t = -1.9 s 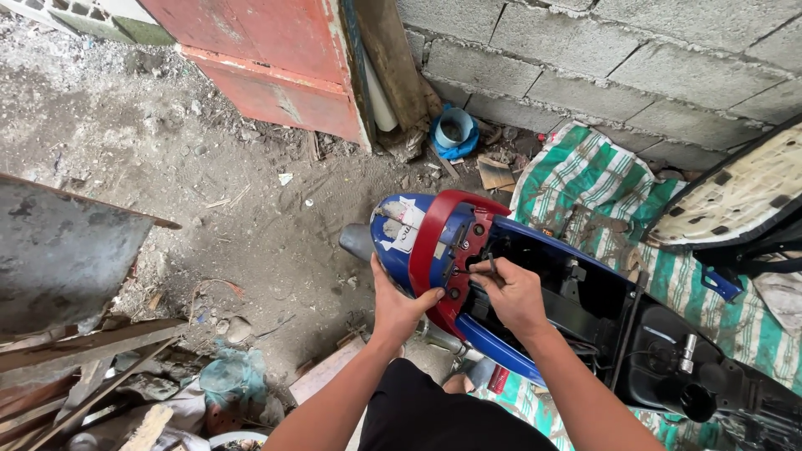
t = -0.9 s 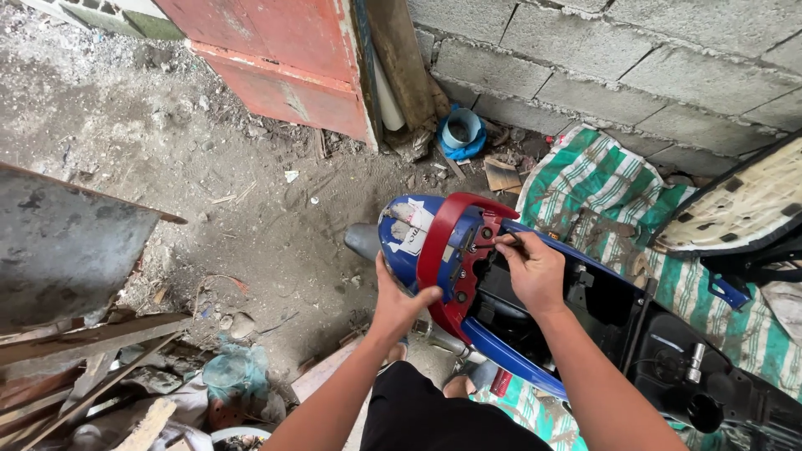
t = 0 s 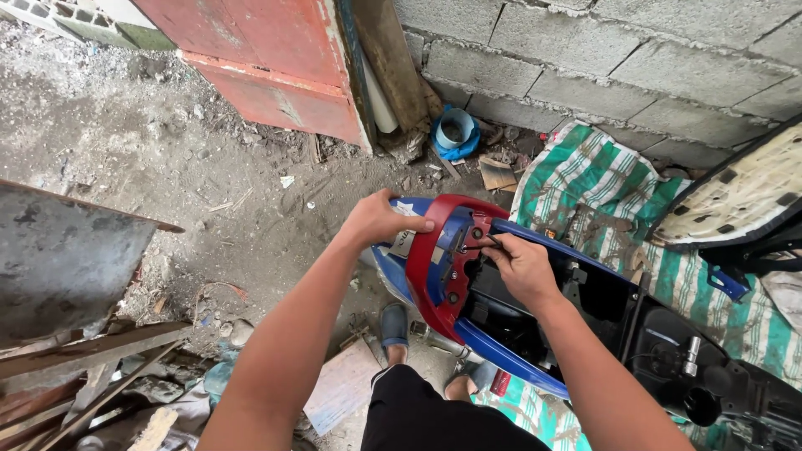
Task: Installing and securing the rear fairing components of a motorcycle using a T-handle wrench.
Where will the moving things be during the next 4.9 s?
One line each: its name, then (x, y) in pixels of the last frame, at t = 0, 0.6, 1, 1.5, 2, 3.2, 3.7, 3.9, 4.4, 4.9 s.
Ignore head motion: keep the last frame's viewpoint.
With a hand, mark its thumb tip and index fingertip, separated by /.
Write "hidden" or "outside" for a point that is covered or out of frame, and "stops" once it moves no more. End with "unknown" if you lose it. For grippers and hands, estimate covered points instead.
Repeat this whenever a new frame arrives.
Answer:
small hex key: (484, 246) (488, 242) (493, 248) (475, 249) (473, 250) (472, 247) (464, 274) stops
left hand: (437, 234)/(399, 203) (440, 229)/(402, 202) (451, 209)/(424, 200) stops
right hand: (486, 245)/(483, 243) (482, 241)/(485, 242) (495, 251)/(484, 238) (478, 248)/(469, 243) (471, 254)/(468, 250) (481, 251)/(472, 251) (468, 272)/(457, 272) (464, 273)/(459, 274) (462, 277)/(463, 281) (462, 280)/(458, 288)

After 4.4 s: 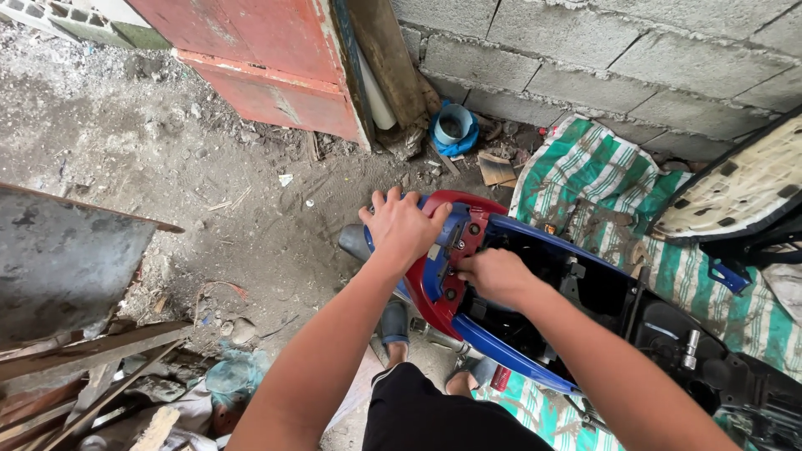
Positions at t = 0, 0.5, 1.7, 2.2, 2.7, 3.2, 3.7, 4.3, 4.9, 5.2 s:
small hex key: (457, 272) (458, 274) (459, 270) (458, 269) (459, 273) (459, 275) (459, 274) (475, 258) (468, 247) (468, 242)
left hand: (446, 204)/(418, 201) (447, 204)/(419, 200) (447, 202)/(419, 201) (446, 205)/(419, 200) (446, 204)/(419, 200) (446, 204)/(419, 200) (448, 203)/(418, 200) (440, 258)/(361, 238) (433, 258)/(358, 238) (432, 258)/(358, 237)
right hand: (459, 274)/(461, 278) (460, 277)/(456, 285) (465, 270)/(457, 272) (461, 272)/(455, 274) (461, 270)/(477, 290) (460, 273)/(470, 295) (458, 274)/(462, 292) (483, 261)/(475, 260) (477, 249)/(468, 247) (473, 243)/(473, 248)

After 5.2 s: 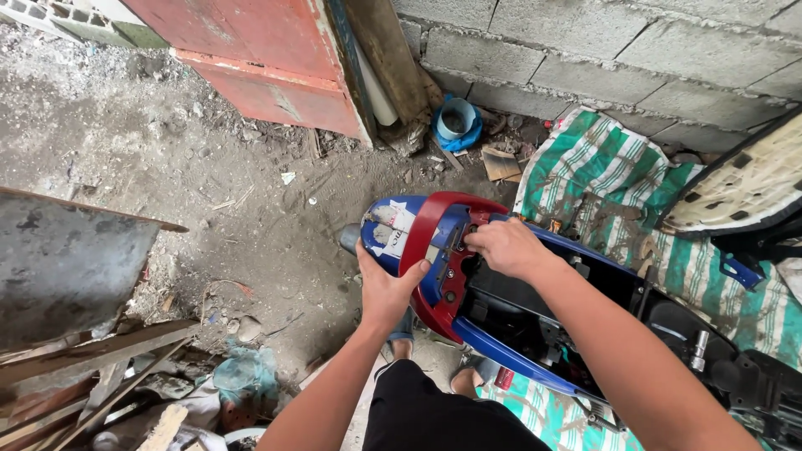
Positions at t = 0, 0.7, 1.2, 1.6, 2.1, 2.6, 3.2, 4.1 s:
small hex key: (467, 243) (468, 248) (467, 247) (467, 247) (468, 256) (459, 273) stops
right hand: (473, 244)/(473, 249) (467, 243)/(498, 259) (466, 245)/(486, 276) (466, 247)/(476, 266) (479, 265)/(470, 252) (464, 278)/(455, 268) (458, 278)/(456, 274) (456, 277)/(482, 282)

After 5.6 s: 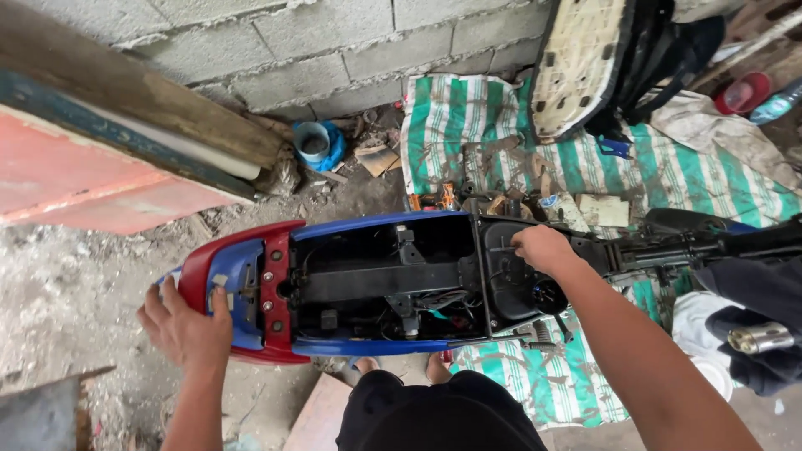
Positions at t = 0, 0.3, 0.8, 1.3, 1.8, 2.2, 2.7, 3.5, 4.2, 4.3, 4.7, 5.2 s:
black T-handle wrench: (482, 269) (482, 269) (485, 264) (418, 272) (286, 267) (272, 272) (216, 270) (219, 245) (252, 188) (254, 183) (257, 190) (239, 211)
small hex key: (509, 248) (525, 251) stops
left hand: (217, 291)/(165, 280) (221, 290)/(169, 278) (225, 291)/(169, 276) (228, 295)/(188, 274) (245, 295)/(194, 271) (245, 293)/(194, 270) (245, 293)/(194, 270) (166, 277)/(136, 253) (250, 213)/(234, 200) (237, 210)/(229, 209) (224, 212)/(226, 223) (230, 249)/(211, 228)
right hand: (519, 251)/(513, 246) (495, 278)/(493, 283) (493, 326)/(489, 326) (452, 294)/(440, 280) (321, 260)/(311, 270) (307, 263)/(295, 278) (216, 233)/(241, 247) (190, 196)/(222, 198) (233, 213)/(244, 189) (243, 207)/(256, 179) (243, 200)/(277, 185) (260, 211)/(254, 196)

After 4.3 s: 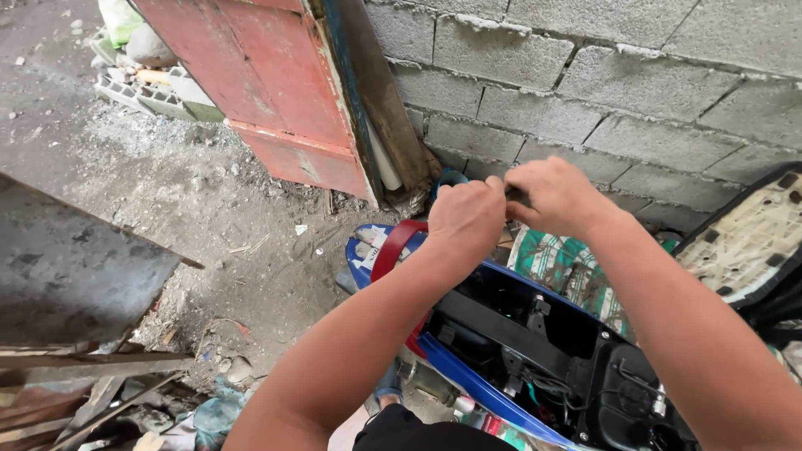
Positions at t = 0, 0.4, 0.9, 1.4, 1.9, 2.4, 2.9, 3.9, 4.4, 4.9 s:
black T-handle wrench: (513, 197) (511, 202) (504, 209) (489, 241) (464, 279) (464, 291) (494, 285) (476, 279) (579, 297) (577, 359)
left hand: (489, 208)/(483, 203) (483, 204)/(483, 212) (518, 231)/(489, 210) (481, 271)/(488, 277) (460, 299)/(459, 306) (391, 238)/(397, 221) (522, 255)/(485, 249) (457, 310)/(463, 310) (567, 353)/(559, 366) (568, 408)/(564, 426)
right hand: (499, 208)/(515, 195) (495, 203)/(524, 207) (499, 218)/(511, 205) (506, 241)/(503, 246) (481, 280)/(471, 268) (476, 297)/(500, 295) (486, 304)/(476, 301) (508, 293)/(495, 297) (575, 410)/(587, 379) outside

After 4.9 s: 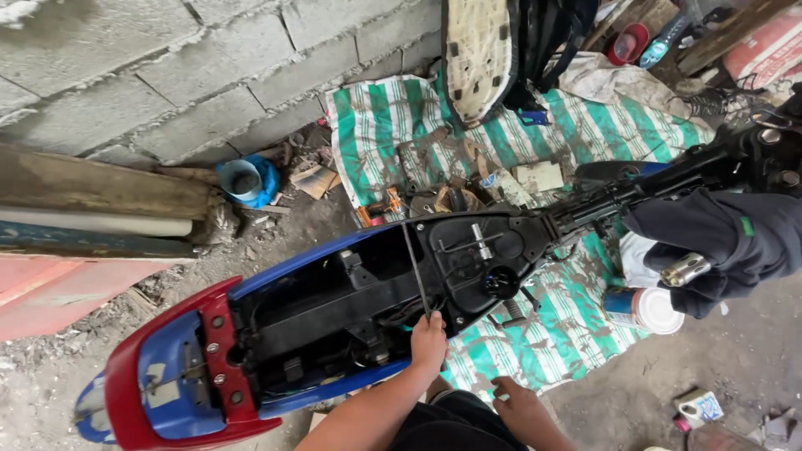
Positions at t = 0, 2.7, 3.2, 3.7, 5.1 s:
black T-handle wrench: (415, 266) (412, 275) (400, 277) (393, 263) (429, 277)
left hand: (436, 310)/(443, 326) (436, 324)/(426, 319) (425, 333)/(413, 327) (408, 316)/(399, 306) (399, 259)/(421, 252)

